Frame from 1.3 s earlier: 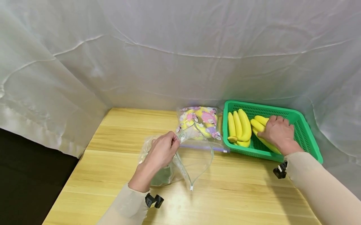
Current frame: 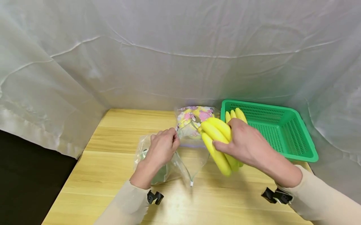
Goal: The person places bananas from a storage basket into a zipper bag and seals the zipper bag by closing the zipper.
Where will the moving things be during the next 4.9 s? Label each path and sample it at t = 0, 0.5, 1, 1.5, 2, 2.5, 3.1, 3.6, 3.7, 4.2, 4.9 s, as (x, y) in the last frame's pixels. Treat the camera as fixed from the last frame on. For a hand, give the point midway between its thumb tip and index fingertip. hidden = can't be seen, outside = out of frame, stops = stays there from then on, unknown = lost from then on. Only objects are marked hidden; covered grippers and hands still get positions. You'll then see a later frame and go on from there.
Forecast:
clear zipper bag with green cartoon print: (172, 161) (169, 157) (169, 142) (170, 138) (176, 128) (167, 134) (152, 158) (166, 160) (166, 159) (169, 162) (179, 153)
bunch of yellow bananas: (221, 146) (210, 160) (206, 151) (203, 146) (203, 143) (199, 139) (189, 148) (193, 166) (190, 165) (184, 162) (179, 149)
left hand: (177, 140) (184, 140) (194, 148) (197, 157) (189, 158) (190, 147) (193, 147) (192, 142) (190, 140) (180, 136) (165, 135)
right hand: (224, 138) (208, 151) (206, 139) (210, 135) (212, 133) (202, 136) (194, 136) (191, 142) (189, 142) (204, 153) (206, 143)

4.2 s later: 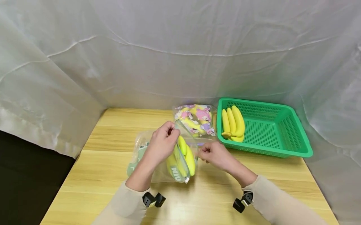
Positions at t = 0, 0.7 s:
clear zipper bag with green cartoon print: (166, 159) (177, 150)
bunch of yellow bananas: (182, 159) (177, 146)
left hand: (178, 133) (162, 133)
right hand: (201, 150) (203, 140)

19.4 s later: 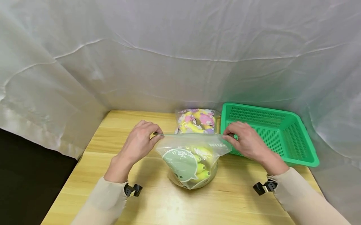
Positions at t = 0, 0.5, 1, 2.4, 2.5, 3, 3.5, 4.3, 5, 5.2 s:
clear zipper bag with green cartoon print: (192, 160) (192, 160) (191, 163) (189, 167) (189, 167) (191, 168) (192, 167) stops
bunch of yellow bananas: (200, 162) (199, 162) (197, 166) (200, 171) (199, 171) (200, 173) (200, 172) (203, 172) stops
left hand: (163, 136) (163, 137) (179, 134) (212, 136) (214, 137) (220, 140) (213, 137) (208, 138) (202, 136) (200, 134)

